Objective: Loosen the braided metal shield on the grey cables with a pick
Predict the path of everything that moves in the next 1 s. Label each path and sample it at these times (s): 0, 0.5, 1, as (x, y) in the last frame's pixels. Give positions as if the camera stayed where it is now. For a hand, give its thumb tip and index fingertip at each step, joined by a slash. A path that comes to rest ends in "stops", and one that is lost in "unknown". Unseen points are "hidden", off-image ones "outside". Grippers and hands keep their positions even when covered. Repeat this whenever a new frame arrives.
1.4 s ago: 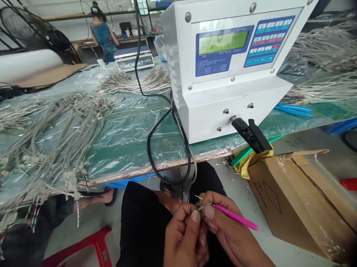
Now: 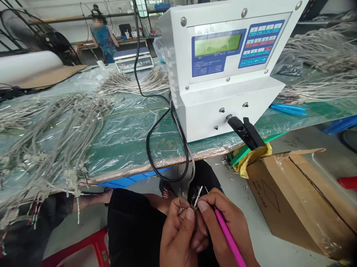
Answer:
pink-handled metal pick: (226, 231) (234, 206) (250, 216)
grey cables with braided metal shield: (194, 210) (192, 212) (192, 202)
left hand: (191, 205)/(190, 211) (186, 206)/(186, 209) (188, 197)/(188, 202)
right hand: (201, 203)/(199, 218) (204, 187)/(207, 204) (228, 195)/(226, 213)

